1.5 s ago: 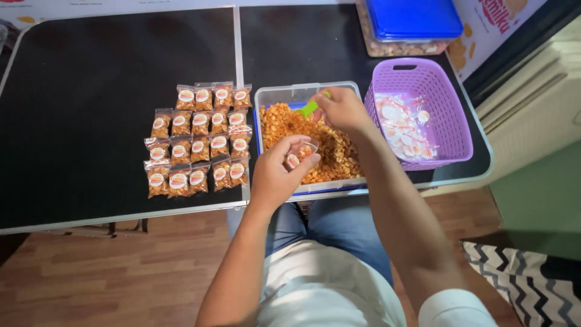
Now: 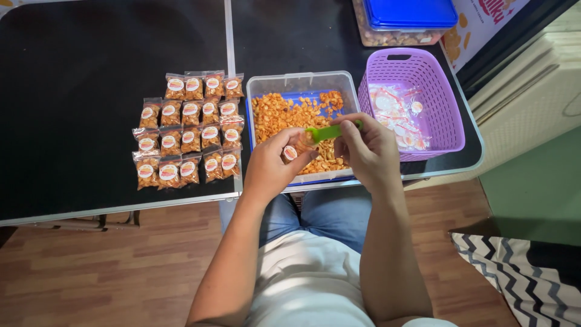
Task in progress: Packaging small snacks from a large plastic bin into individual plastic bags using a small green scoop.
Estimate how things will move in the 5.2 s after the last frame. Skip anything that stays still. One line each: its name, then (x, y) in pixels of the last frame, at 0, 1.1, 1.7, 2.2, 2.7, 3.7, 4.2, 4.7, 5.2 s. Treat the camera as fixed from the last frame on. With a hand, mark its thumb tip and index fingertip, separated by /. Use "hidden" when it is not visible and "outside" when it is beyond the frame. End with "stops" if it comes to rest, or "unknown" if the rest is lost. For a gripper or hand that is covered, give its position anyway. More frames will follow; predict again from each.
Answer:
small green scoop: (330, 132) (311, 138) (352, 139) (344, 150) (346, 143) (359, 147) (346, 154) (345, 150) (343, 146)
small clear snack bag with round label: (297, 148) (290, 148) (285, 148) (289, 141) (297, 146) stops
left hand: (316, 156)/(306, 133) (315, 151)/(303, 129) (309, 145)/(296, 140) (303, 152)/(293, 122) (316, 154)/(305, 127) (314, 153)/(305, 127) (317, 155)/(308, 129) stops
right hand: (344, 123)/(330, 122) (329, 141)/(315, 131) (363, 132)/(356, 131) (355, 139)/(346, 142) (362, 132)/(350, 133) (368, 138)/(360, 142) (357, 141)/(347, 146) (356, 138)/(346, 141) (359, 135)/(346, 136)

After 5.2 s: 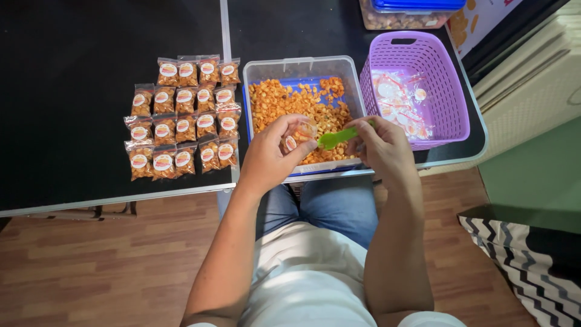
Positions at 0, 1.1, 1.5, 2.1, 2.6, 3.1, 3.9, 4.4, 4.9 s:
small green scoop: (343, 135) (349, 116) (329, 123) (346, 135) (345, 138) (357, 121) (339, 122) (331, 123) (352, 117)
right hand: (361, 124)/(347, 125) (375, 109)/(356, 105) (347, 129)/(338, 120) (353, 124)/(347, 130) (357, 125)/(345, 131) (381, 111)/(363, 111) (362, 116)/(344, 114) (354, 121)/(337, 117) (374, 111)/(359, 110)

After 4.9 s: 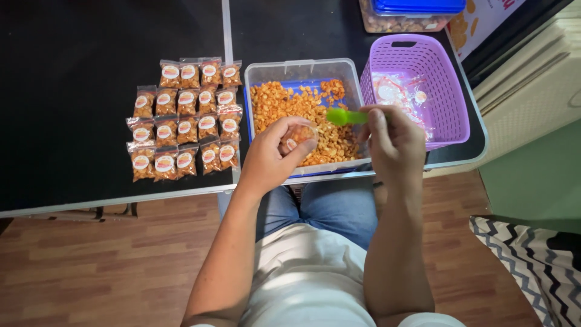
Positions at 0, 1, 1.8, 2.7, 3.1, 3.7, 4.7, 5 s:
small green scoop: (352, 117) (343, 140) (334, 132) (335, 125) (317, 123) (334, 114) (339, 119) (340, 120)
left hand: (316, 145)/(309, 124) (315, 146)/(306, 127) (310, 139)/(301, 121) (319, 152)/(309, 123) (303, 142)/(303, 119) (302, 138)/(300, 119) (301, 121)/(304, 112) (302, 126)/(302, 119)
right hand: (375, 111)/(360, 110) (355, 127)/(346, 135) (348, 122)/(334, 124) (354, 121)/(337, 119) (339, 131)/(329, 126) (352, 125)/(342, 118) (310, 124)/(310, 118) (310, 123)/(307, 124)

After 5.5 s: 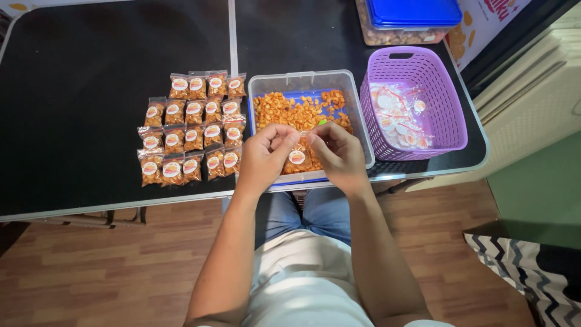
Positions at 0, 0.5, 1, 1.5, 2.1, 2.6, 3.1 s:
small green scoop: (323, 123) (323, 123) (323, 123) (323, 123) (323, 123) (323, 123) (300, 130)
small clear snack bag with round label: (298, 153) (303, 154) (305, 153) (306, 152) (309, 152) (307, 144) (126, 66)
left hand: (295, 137)/(297, 134) (301, 138)/(304, 137) (298, 139)/(300, 138) (299, 138)/(302, 138) (301, 138)/(305, 135) (314, 152)/(305, 135) (132, 66)/(121, 63)
right hand: (309, 135)/(306, 137) (308, 137)/(306, 138) (309, 135)/(307, 138) (308, 135)/(308, 137) (313, 133)/(313, 137) (321, 126)/(319, 130) (323, 127)/(319, 122)

